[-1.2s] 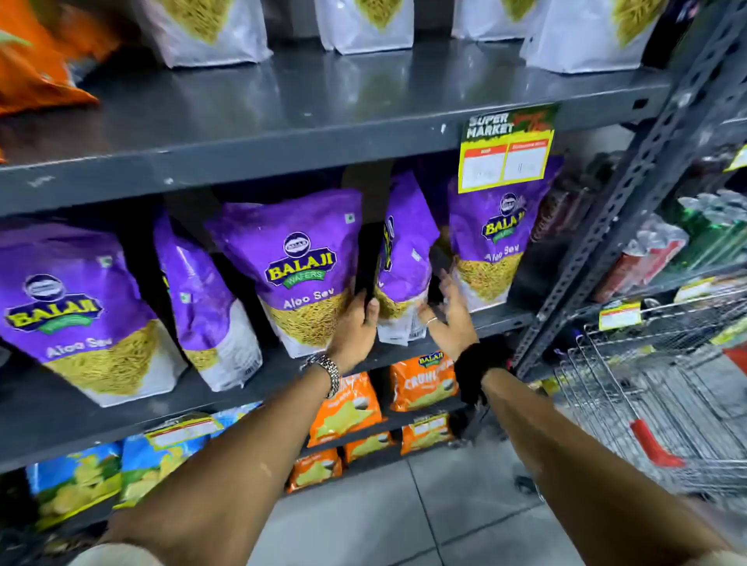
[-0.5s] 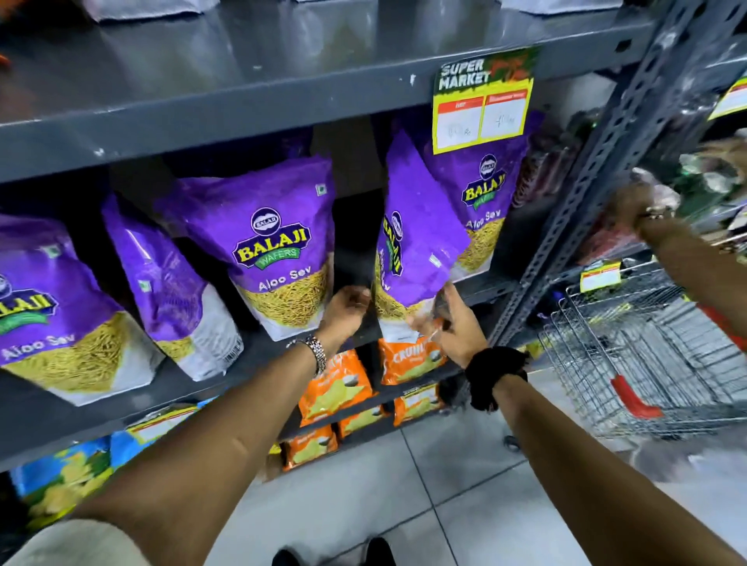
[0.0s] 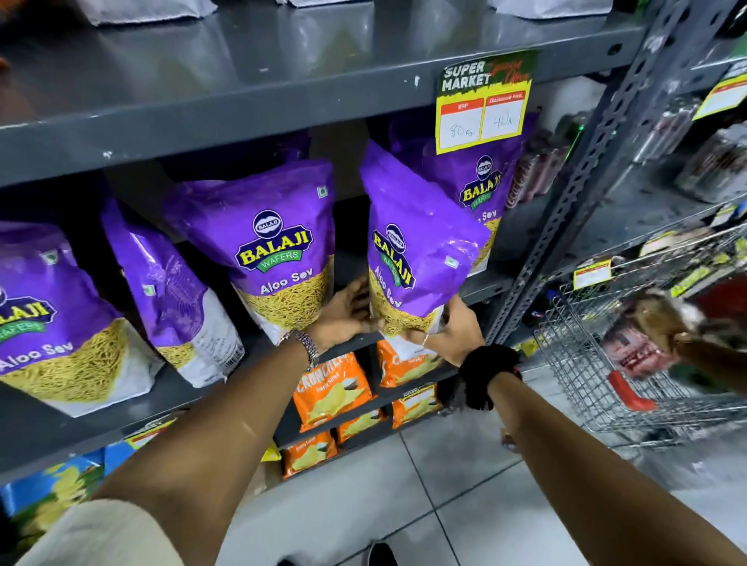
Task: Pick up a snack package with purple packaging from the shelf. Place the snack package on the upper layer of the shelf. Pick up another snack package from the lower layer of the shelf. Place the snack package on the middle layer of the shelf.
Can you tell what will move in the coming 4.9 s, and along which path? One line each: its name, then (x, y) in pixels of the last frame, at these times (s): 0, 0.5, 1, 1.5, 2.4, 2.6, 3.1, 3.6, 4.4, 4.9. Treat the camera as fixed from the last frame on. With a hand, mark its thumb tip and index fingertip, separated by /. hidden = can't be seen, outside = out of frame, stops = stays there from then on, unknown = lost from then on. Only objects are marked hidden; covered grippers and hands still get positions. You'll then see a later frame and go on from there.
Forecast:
purple Balaji Aloo Sev pouch: (417, 251) (464, 176) outside outside outside stops
purple Balaji Aloo Sev pouch: (172, 298) (172, 298) (172, 298) (172, 298) (172, 298) (172, 298) (177, 285) (215, 296) (176, 342) hidden
left hand: (385, 332)/(373, 284) (420, 338)/(366, 225) outside outside (202, 142)/(123, 70) (131, 297)/(84, 276) (167, 353)/(169, 348) (194, 385)/(181, 361) (201, 468)/(151, 381) outside
right hand: (401, 333)/(425, 289) (457, 339)/(450, 271) outside outside (334, 102)/(328, 81) (260, 256)/(254, 246) (181, 353)/(214, 313) (208, 391)/(239, 341) (226, 457)/(254, 388) outside

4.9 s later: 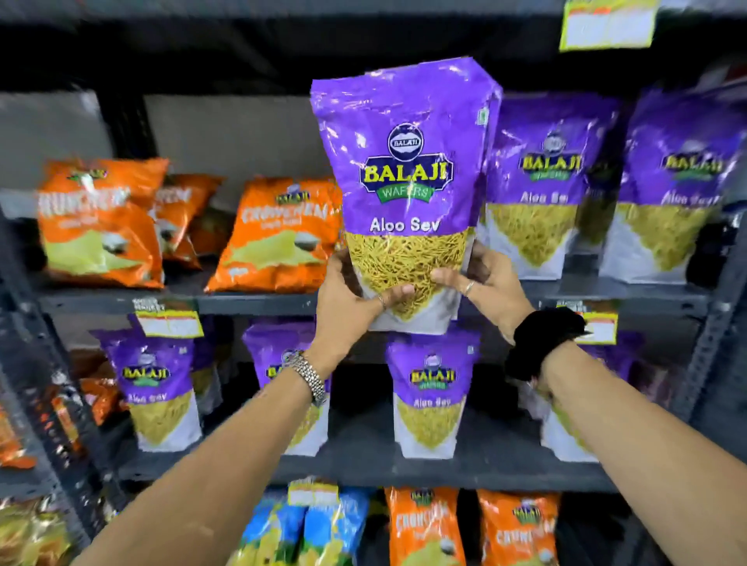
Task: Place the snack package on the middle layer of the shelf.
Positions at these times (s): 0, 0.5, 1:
left hand: (411, 292)/(363, 254) (424, 242)/(391, 232) (409, 262)/(375, 238)
right hand: (434, 278)/(438, 254) (435, 241)/(437, 224) (472, 265)/(476, 245)

